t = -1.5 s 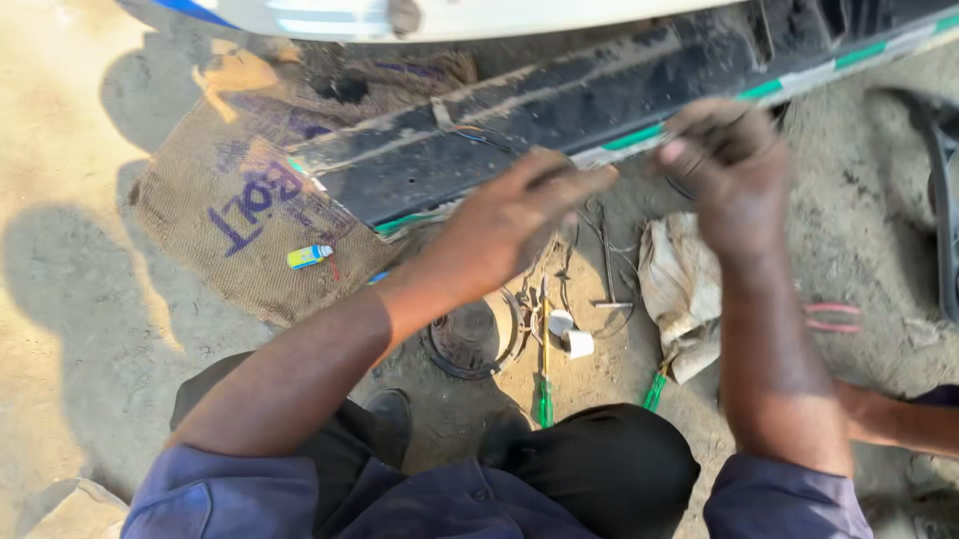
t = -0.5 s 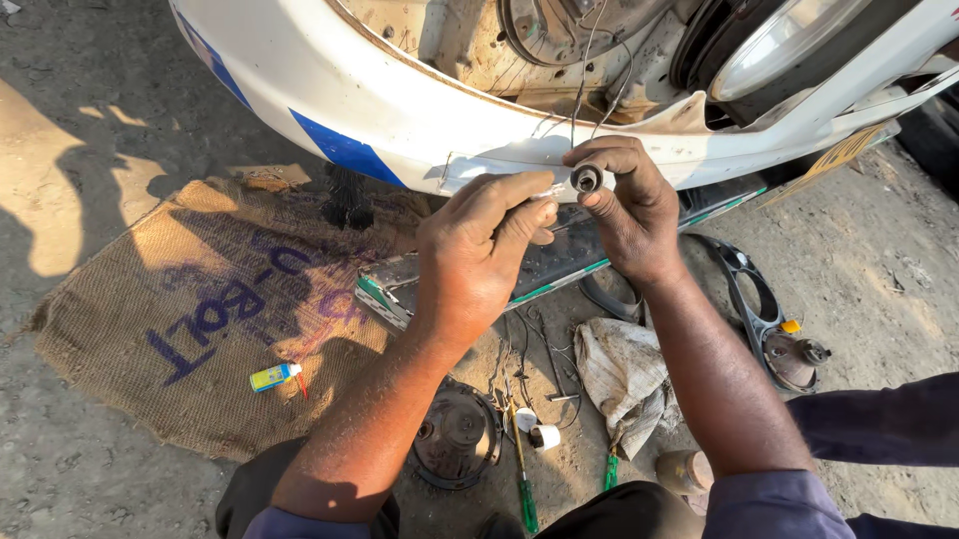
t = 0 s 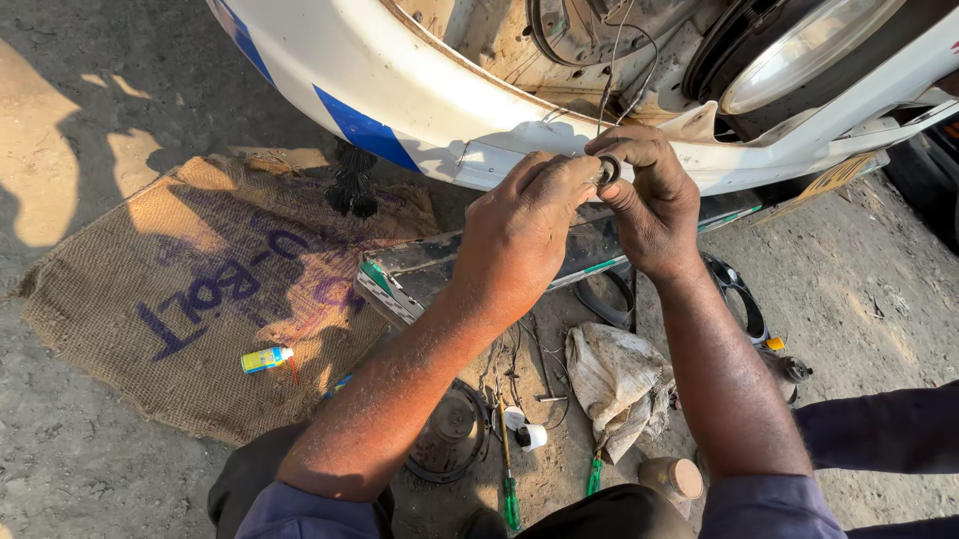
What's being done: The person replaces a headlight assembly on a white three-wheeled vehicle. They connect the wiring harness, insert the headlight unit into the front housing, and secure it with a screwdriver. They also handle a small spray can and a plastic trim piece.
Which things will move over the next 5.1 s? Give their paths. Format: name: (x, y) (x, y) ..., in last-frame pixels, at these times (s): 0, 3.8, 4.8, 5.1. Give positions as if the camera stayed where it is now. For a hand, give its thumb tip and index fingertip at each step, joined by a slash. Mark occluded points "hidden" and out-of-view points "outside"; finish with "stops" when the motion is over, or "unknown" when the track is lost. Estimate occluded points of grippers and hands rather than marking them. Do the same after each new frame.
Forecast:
round headlight unit: (447, 431) (490, 452) (686, 292) (714, 239)
small bulb socket with wires: (607, 171) hidden hidden (788, 107)
left hand: (583, 190)/(591, 157) (495, 449)/(490, 441) (819, 84)/(843, 66) (843, 57)/(877, 45)

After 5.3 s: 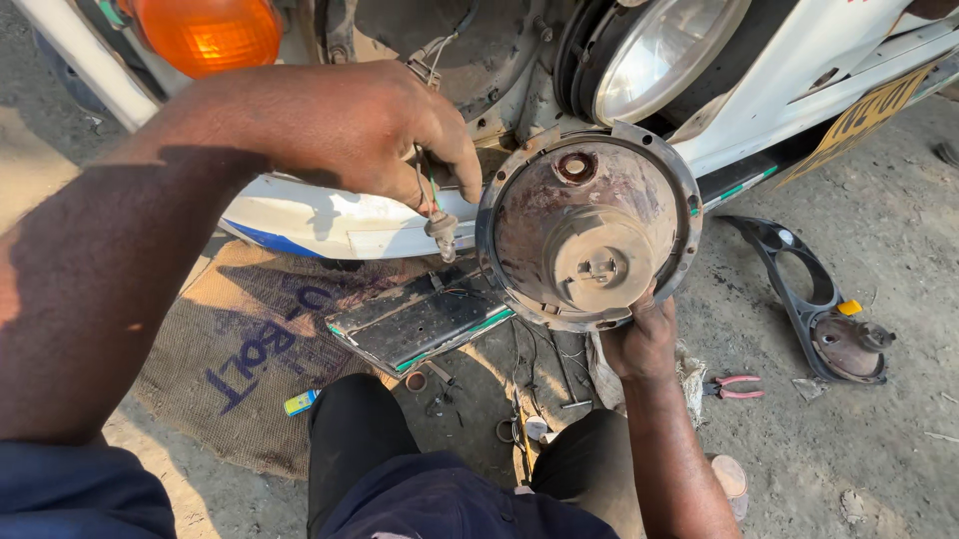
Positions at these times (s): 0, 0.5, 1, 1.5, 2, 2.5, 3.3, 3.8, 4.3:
round headlight unit: (587, 228) (557, 196) (554, 178) (554, 192) (548, 206) (552, 212) (541, 185) (523, 135) (521, 133)
small bulb socket with wires: (442, 231) (508, 130) (515, 119) (505, 131) (493, 145) (491, 137) hidden hidden hidden
wiring harness plug: hidden hidden hidden hidden hidden hidden (478, 3) (486, 9) (501, 37)
left hand: (434, 208)/(482, 177) (486, 125)/(488, 101) (502, 125)/(503, 108) (515, 139)/(511, 119) (393, 74)/(397, 64) (424, 89)/(412, 69) (467, 32)/outside outside (491, 6)/outside
right hand: (642, 282)/(625, 249) (624, 233)/(606, 209) (624, 211)/(608, 183) (631, 206)/(609, 190) (632, 211)/(605, 198) (636, 215)/(612, 209) (629, 165)/(595, 172) (611, 106)/(586, 125) (600, 103)/(580, 104)

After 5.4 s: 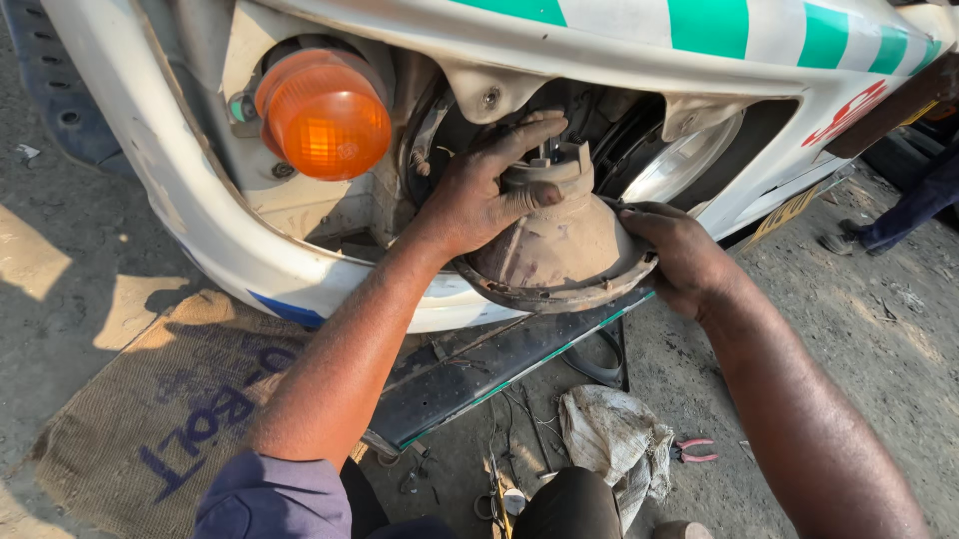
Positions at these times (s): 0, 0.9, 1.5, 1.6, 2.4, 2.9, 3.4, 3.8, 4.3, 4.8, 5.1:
round headlight unit: (560, 240) (554, 239) (496, 235) (513, 239) (596, 234) (604, 234) (616, 235) (629, 225) (608, 235) (616, 230) (619, 223)
small bulb socket with wires: hidden hidden hidden hidden hidden hidden hidden (525, 218) (541, 211) (554, 229) (555, 226)
wiring harness plug: (545, 150) (548, 154) (558, 150) (560, 149) (579, 142) stops
left hand: (555, 183)/(555, 115) (493, 125)/(498, 112) (479, 167)/(477, 150) (493, 216)/(484, 182) (529, 186)/(537, 180) (533, 178)/(528, 167) (522, 186)/(519, 185) (501, 200)/(503, 201) (540, 220)/(525, 211) (543, 231)/(521, 216) (540, 233)/(506, 207)
right hand: (626, 211)/(609, 210) (544, 129)/(523, 130) (493, 109)/(484, 125) (503, 113)/(496, 120) (644, 258)/(661, 284) (711, 247)/(697, 264) (779, 247)/(732, 266) (757, 187)/(709, 218) (695, 290)/(690, 272) (684, 251)/(723, 246) (695, 254)/(732, 236)

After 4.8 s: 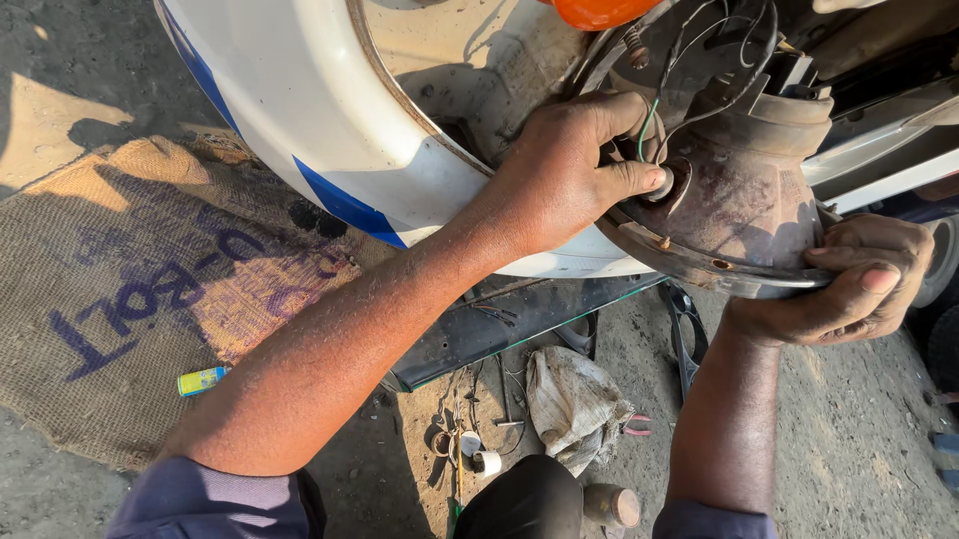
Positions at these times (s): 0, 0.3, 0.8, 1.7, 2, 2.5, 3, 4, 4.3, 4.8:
round headlight unit: (730, 202) (725, 194) (716, 197) (781, 153) (726, 134) (731, 144) (695, 136) (676, 123) (672, 109) (675, 88)
small bulb socket with wires: (658, 181) (655, 177) (639, 177) hidden hidden hidden hidden hidden hidden hidden
left hand: (661, 179)/(639, 153) (649, 181)/(620, 136) (594, 260)/(638, 176) (691, 231)/(676, 139) (672, 215)/(655, 157) (696, 240)/(666, 106) (687, 168)/(710, 17) (701, 112)/outside (703, 110)/(636, 16) (652, 83)/(599, 15)
right hand: (802, 248)/(875, 257) (804, 253)/(869, 246) (840, 260)/(779, 254) (850, 272)/(899, 240) (713, 215)/(655, 151) (719, 217)/(665, 155) (712, 196)/(678, 143) (717, 176)/(660, 119) (713, 164)/(635, 120) (714, 169)/(635, 129)

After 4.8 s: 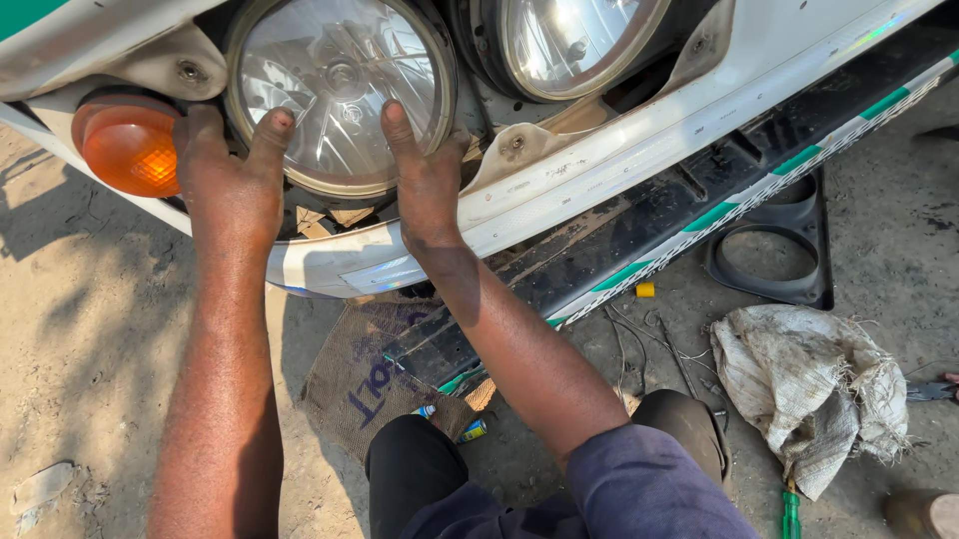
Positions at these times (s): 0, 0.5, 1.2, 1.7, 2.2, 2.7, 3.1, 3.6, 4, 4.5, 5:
round headlight unit: (342, 90) (331, 85) (358, 95) (364, 84) (377, 96) (375, 91) (373, 88) (355, 78) (339, 77) (394, 46) (390, 24)
left hand: (291, 119)/(235, 124) (289, 119)/(239, 119) (326, 131)/(231, 105) (351, 127)/(243, 86) (342, 122)/(255, 80) (346, 122)/(262, 86) (347, 124)/(248, 78) (358, 147)/(240, 94) (346, 148)/(217, 94) (385, 136)/(314, 141) (309, 121)/(301, 123)
right hand: (393, 113)/(425, 105) (392, 105)/(427, 117) (422, 96)/(426, 96) (453, 74)/(445, 85) (490, 77)/(435, 89) (485, 76)/(453, 90) (476, 69)/(474, 78) (468, 74)/(438, 81) (455, 72)/(430, 76) (505, 36)/(476, 46) (493, 19)/(466, 23)

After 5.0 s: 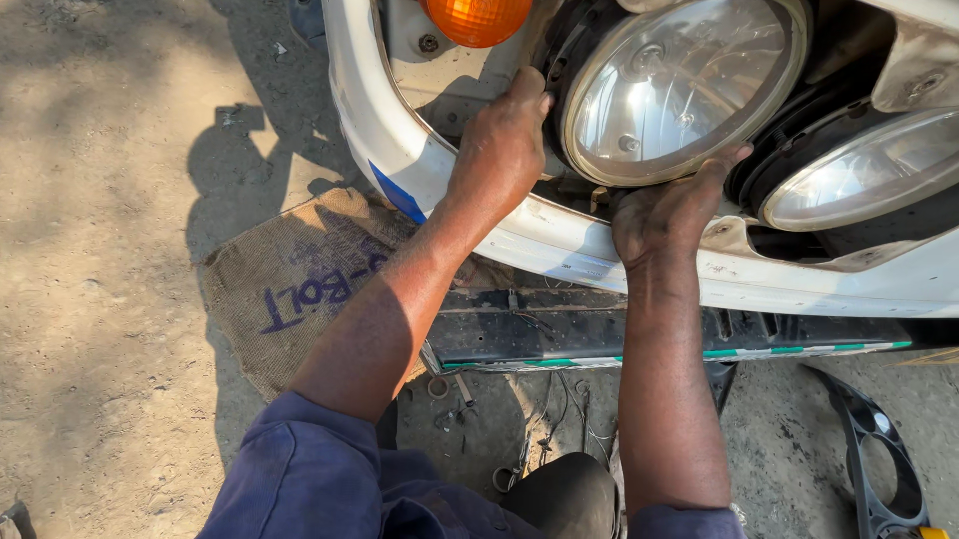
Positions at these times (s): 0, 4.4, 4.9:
round headlight unit: (677, 87) (625, 118) (625, 111)
left hand: (549, 98)/(539, 92) (579, 158)/(516, 139) (581, 181)/(501, 132)
right hand: (751, 154)/(698, 119) (649, 52)/(683, 36) unknown

